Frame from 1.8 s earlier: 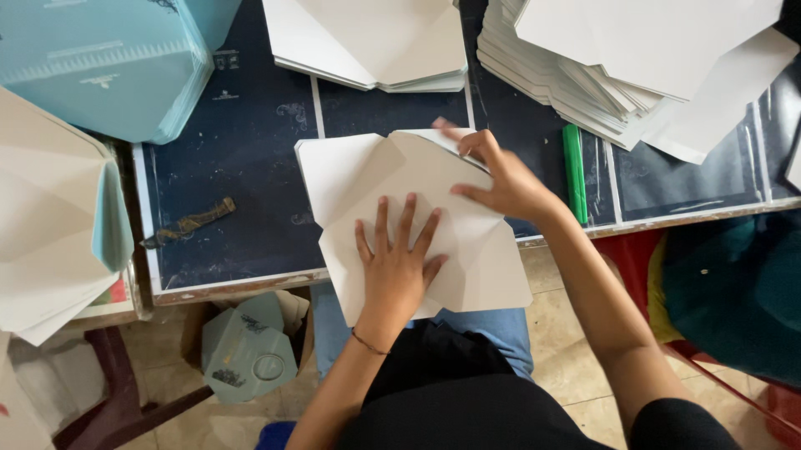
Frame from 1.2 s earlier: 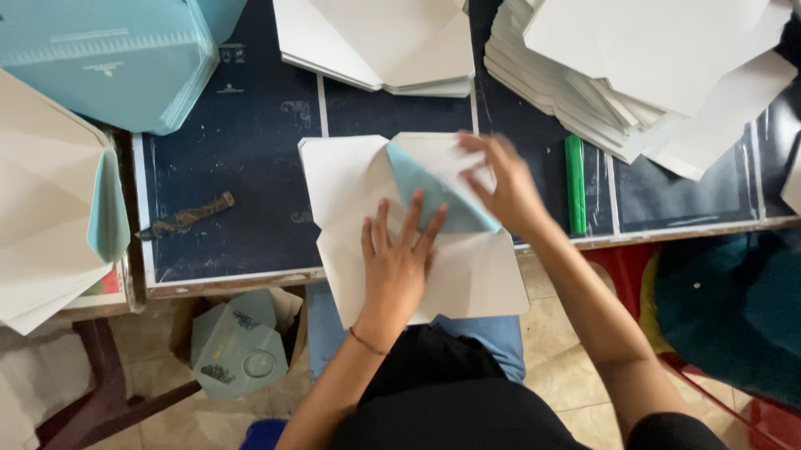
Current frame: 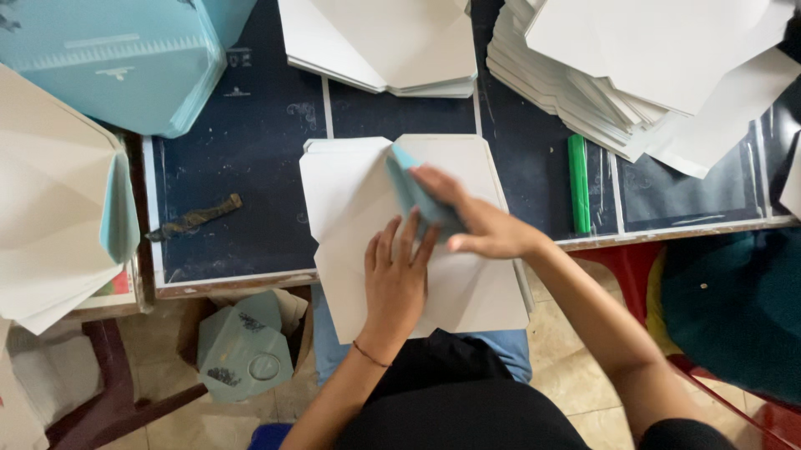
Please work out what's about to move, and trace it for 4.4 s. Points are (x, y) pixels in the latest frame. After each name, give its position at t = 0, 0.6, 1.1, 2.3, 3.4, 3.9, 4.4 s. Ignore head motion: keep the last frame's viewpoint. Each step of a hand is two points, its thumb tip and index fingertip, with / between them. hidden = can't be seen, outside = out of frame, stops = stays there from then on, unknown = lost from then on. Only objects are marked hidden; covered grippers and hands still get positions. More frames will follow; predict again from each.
small bunch of white and blue envelope blanks: (413, 240) (402, 135) (377, 32) (377, 32) (377, 32) (377, 32) hidden
small bunch of white and blue envelope blanks: hidden hidden (419, 226) (420, 232) (411, 241) (410, 206) (387, 50)
left hand: (426, 254)/(435, 232) (423, 284)/(413, 289) (445, 268)/(444, 222) (435, 246)/(447, 207) (432, 262)/(437, 232) (431, 274)/(431, 267) (443, 255)/(445, 219)
right hand: (443, 259)/(424, 175) (522, 128)/(549, 82) (478, 152)/(490, 123) (467, 180)/(478, 131) (433, 255)/(422, 176) (504, 192)/(520, 154) unknown

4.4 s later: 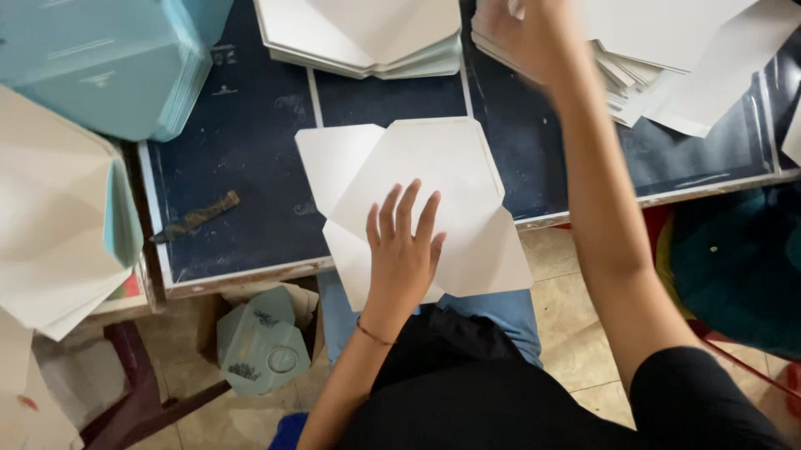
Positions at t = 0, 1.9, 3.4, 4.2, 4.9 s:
small bunch of white and blue envelope blanks: (413, 212) (412, 221) (406, 229) (404, 231) (400, 234)
left hand: (440, 239)/(440, 202) (444, 237)/(430, 198) (436, 250)/(411, 217) (421, 232)/(433, 220) (418, 240)/(428, 227)

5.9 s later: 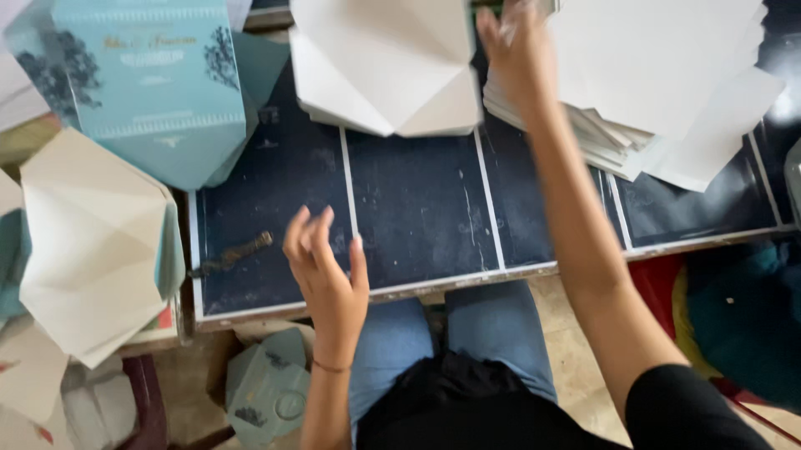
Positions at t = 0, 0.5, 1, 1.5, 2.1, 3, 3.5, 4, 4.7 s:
stack of creased white and blue envelopes: (386, 63) (388, 70) (404, 200) (437, 262) (430, 197) (386, 16) outside outside outside
left hand: (354, 246)/(331, 221) (337, 261)/(304, 237) (339, 205)/(318, 181) (357, 288)/(351, 234) (367, 199)/(350, 206) (330, 167)/(350, 175) (332, 169)/(351, 176) (332, 171)/(347, 177) (340, 172)/(353, 179)
right hand: (476, 33)/(493, 66) (438, 136)/(455, 110) (510, 269)/(520, 217) (530, 226)/(532, 192) (505, 238)/(508, 204) unknown

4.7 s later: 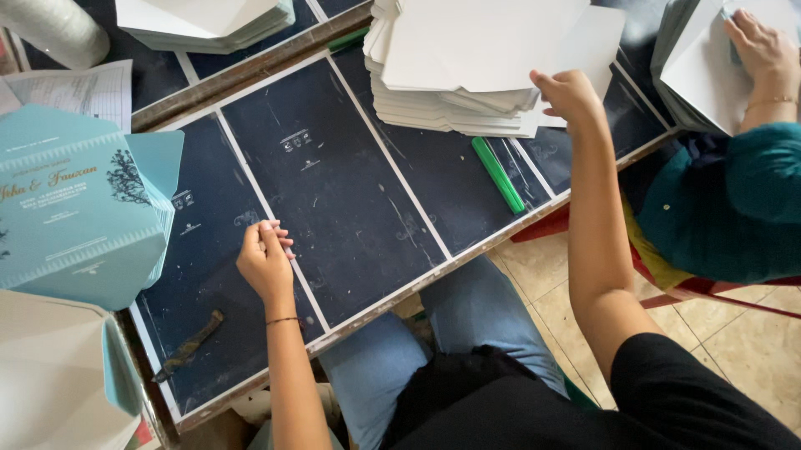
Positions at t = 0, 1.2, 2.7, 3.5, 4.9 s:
stack of flat white and blue envelope blanks: (482, 31) (453, 53) (362, 286) (400, 250) (394, 254)
left hand: (263, 228)/(280, 229) (263, 232)/(273, 223) (312, 341)/(193, 308) (319, 324)/(249, 300) (311, 316)/(230, 289)
right hand: (528, 73)/(536, 102) (484, 94)/(505, 99) (504, 306)/(482, 167) (397, 320)/(424, 221) (494, 245)/(499, 181)

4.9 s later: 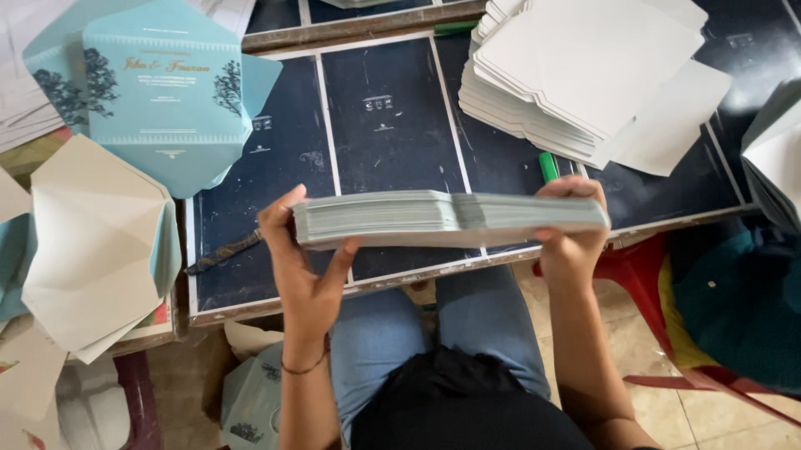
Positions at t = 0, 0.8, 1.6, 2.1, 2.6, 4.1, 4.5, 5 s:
stack of flat white and blue envelope blanks: (448, 219) (460, 208) (457, 206) (460, 204) (454, 201) (394, 246) stops
left hand: (357, 248)/(298, 198) (381, 242)/(339, 190) (372, 240)/(331, 193) (380, 243)/(341, 207) (353, 247)/(334, 211) (419, 286)/(423, 262) (419, 284)/(423, 261) (419, 270)/(423, 259)
right hand: (542, 244)/(562, 191) (465, 303)/(509, 139) (518, 217)/(550, 163) (523, 213)/(530, 181) (518, 213)/(527, 187) (450, 232)/(462, 231) (465, 200)/(488, 178) (480, 197)/(490, 174)

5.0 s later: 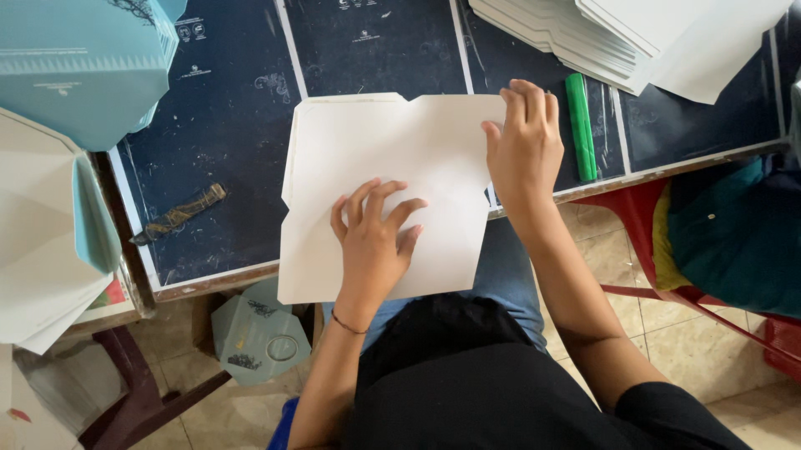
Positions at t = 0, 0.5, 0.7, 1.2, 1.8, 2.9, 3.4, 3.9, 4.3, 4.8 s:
stack of flat white and blue envelope blanks: (386, 200) (387, 201) (387, 200) (386, 199) (383, 211) (377, 217) (376, 217) (377, 207) (370, 217) (381, 209)
left hand: (419, 229)/(424, 216) (420, 236)/(422, 213) (411, 233)/(394, 189) (415, 201)/(442, 169) (415, 226)/(425, 190) (406, 213)/(425, 192) (398, 199)/(429, 171) (435, 173)/(436, 177) (409, 206)/(417, 199) (438, 175)/(447, 161)
right hand: (489, 131)/(506, 103) (450, 174)/(454, 154) (384, 219)/(408, 175) (477, 149)/(510, 100) (464, 160)/(463, 142) (481, 132)/(488, 104) (433, 171)/(417, 136) (478, 146)/(501, 105) (447, 158)/(454, 133) (451, 165)/(430, 126)

